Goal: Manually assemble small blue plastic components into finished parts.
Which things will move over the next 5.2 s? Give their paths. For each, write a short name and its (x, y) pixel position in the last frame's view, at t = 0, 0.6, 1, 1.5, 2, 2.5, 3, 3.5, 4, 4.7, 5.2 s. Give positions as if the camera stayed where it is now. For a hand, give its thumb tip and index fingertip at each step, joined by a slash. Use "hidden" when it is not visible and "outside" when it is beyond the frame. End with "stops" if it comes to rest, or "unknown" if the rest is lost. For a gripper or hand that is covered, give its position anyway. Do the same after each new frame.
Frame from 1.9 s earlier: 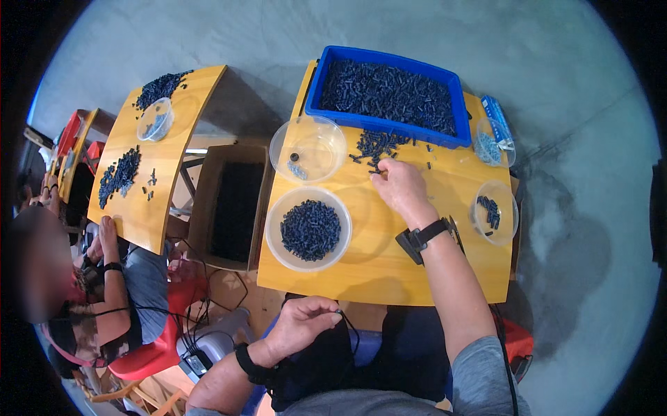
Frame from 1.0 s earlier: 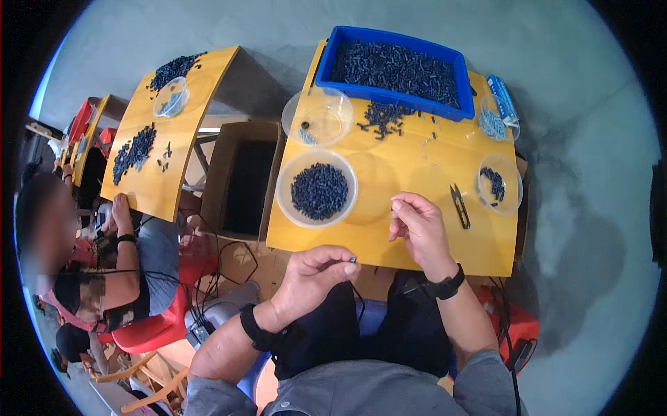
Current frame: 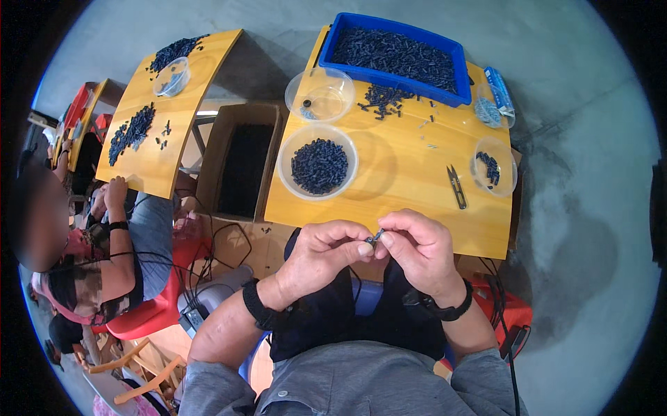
right hand: (387, 235)/(381, 228) (384, 234)/(378, 229) (383, 230)/(376, 225) (383, 226)/(378, 221) (382, 222)/(378, 227) (378, 224)/(376, 231) stops

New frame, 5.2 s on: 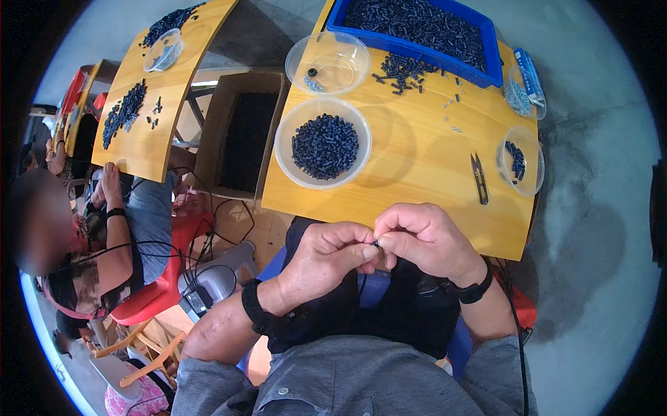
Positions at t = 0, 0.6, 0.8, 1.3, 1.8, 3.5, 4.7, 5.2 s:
left hand: (374, 249)/(382, 251) (374, 240)/(380, 239) (373, 244)/(377, 239) (376, 250)/(386, 235) (363, 249)/(376, 238) (352, 248)/(355, 227) (350, 240)/(353, 222) (349, 236)/(351, 222)
right hand: (382, 238)/(381, 244) (386, 226)/(382, 233) (403, 207)/(386, 241) (383, 218)/(378, 258) (365, 224)/(377, 262) (429, 89)/(422, 83) (408, 90)/(405, 89) (416, 90)/(407, 84)

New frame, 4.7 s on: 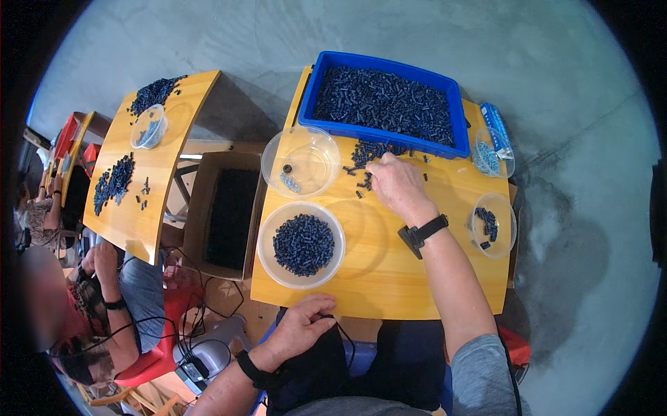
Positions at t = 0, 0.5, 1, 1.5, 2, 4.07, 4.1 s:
small dark blue plastic sleeve: hidden (375, 173) (371, 174) (387, 176) (352, 308) (331, 317) (331, 317)
left hand: (333, 323)/(335, 307) (332, 320)/(333, 307) (330, 319)/(331, 307) (331, 321)/(333, 308) (338, 320)/(347, 313) (324, 315)/(327, 313) (324, 315)/(328, 313)
right hand: (378, 176)/(375, 174) (386, 175)/(377, 169) (381, 175)/(375, 173) (395, 180)/(394, 176) (362, 306)/(359, 303) (420, 204)/(423, 205) (418, 204)/(421, 205)

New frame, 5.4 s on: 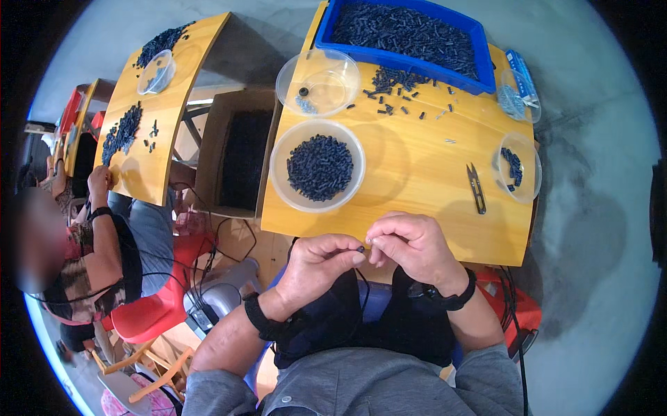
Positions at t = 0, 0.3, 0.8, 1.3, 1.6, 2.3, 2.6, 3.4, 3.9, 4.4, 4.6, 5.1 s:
small dark blue plastic plug: (422, 115) (422, 115) (422, 115) (422, 115) (422, 115) (422, 115) (422, 115) (418, 143) (414, 166) (381, 232) (368, 243) (363, 248)
right hand: (378, 240)/(371, 240) (375, 242)/(368, 242) (371, 243)/(365, 242) (367, 245)/(362, 241) (364, 249)/(359, 241) (371, 254)/(365, 251) (423, 139)/(429, 138) (425, 123)/(425, 123) (421, 163)/(414, 162) (391, 229)/(384, 224) (379, 240)/(375, 238) (372, 244)/(368, 244)

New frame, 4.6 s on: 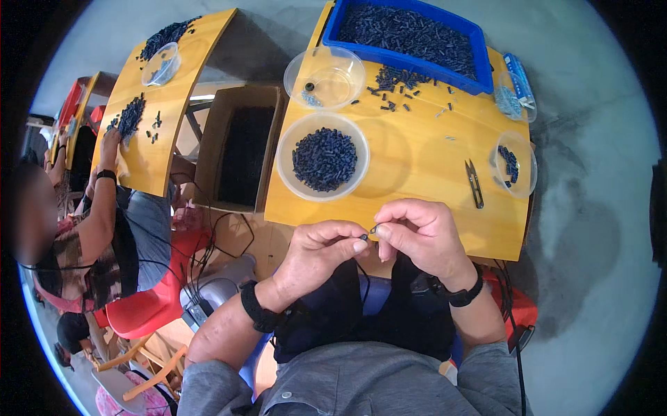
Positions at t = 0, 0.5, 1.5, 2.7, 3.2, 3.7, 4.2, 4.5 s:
small dark blue plastic plug: (374, 229) (369, 234) hidden (366, 241) (364, 239) hidden hidden hidden
left hand: (359, 244)/(365, 236) (361, 244)/(366, 239) (361, 245)/(367, 245) (362, 252)/(372, 240) (359, 249)/(365, 250) (357, 251)/(367, 248) (360, 257)/(368, 231) (344, 249)/(349, 224)
right hand: (384, 227)/(379, 226) (376, 231)/(372, 232) (370, 239)/(367, 238) (372, 224)/(337, 246) (367, 220)/(368, 266) (351, 227)/(363, 262) (385, 225)/(380, 250) (506, 157)/(509, 172)

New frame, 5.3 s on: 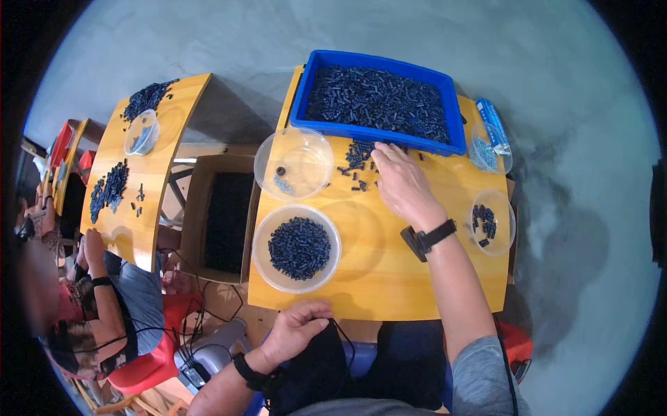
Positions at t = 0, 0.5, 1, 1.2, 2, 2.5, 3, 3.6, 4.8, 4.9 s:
bunch of dark blue plastic parts: (382, 150) (376, 167) (380, 186) stops
small dark blue plastic sleeve: hidden hidden hidden hidden hidden (367, 175) (377, 179) (360, 275) (342, 305) (341, 305)
left hand: (324, 323)/(330, 306) (326, 324)/(331, 309) (326, 322)/(330, 309) (326, 322)/(330, 309) (323, 322)/(328, 308) (324, 321)/(328, 309) (324, 320)/(328, 308) (331, 326)/(335, 313) (342, 313)/(345, 301) (342, 312)/(346, 301)
right hand: (388, 169)/(381, 152) (384, 188)/(375, 169) (402, 205)/(393, 188) (401, 205)/(398, 190) (385, 200)/(386, 191) (375, 187)/(375, 181) (375, 188)/(382, 181) (365, 281)/(360, 274) (352, 307)/(350, 303) (351, 308)/(349, 304)

